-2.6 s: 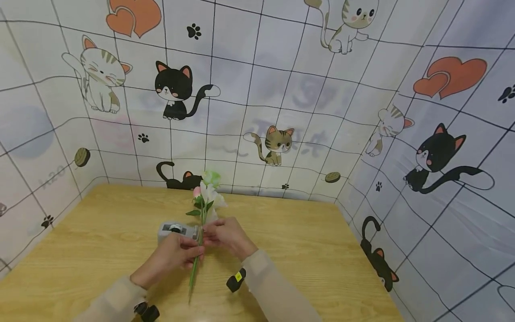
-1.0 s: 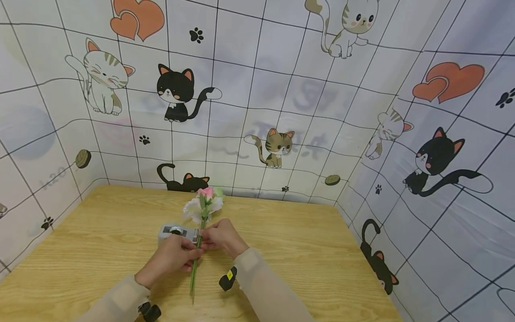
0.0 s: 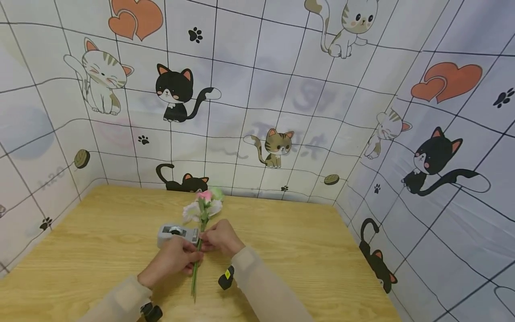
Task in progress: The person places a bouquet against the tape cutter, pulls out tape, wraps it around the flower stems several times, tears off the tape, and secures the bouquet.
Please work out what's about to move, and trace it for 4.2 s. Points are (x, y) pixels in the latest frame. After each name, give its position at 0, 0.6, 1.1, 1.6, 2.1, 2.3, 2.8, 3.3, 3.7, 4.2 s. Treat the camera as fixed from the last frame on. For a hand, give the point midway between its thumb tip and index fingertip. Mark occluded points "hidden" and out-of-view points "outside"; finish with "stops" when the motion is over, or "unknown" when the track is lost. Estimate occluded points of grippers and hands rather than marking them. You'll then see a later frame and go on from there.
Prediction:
bouquet of white, pink and green flowers: (202, 227) (214, 224) (225, 218) (232, 218) (234, 214) (232, 213) (235, 214) (235, 211) stops
left hand: (204, 259) (214, 250) (224, 249) (232, 247) (235, 248) stops
right hand: (202, 239) (214, 230) (225, 227) stops

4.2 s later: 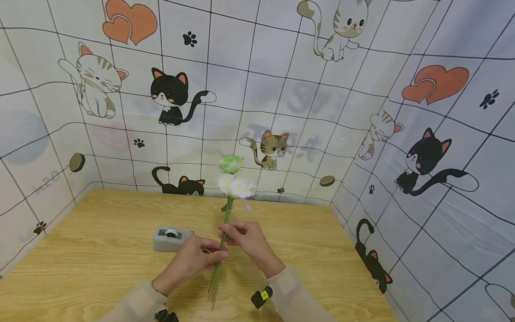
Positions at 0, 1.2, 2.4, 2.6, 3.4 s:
bouquet of white, pink and green flowers: (228, 212) (240, 218) (293, 230) (298, 231) (305, 236)
left hand: (231, 253) (224, 255) (180, 238) (174, 236) (162, 233)
right hand: (223, 228) (238, 240) (293, 245) (299, 247) (309, 252)

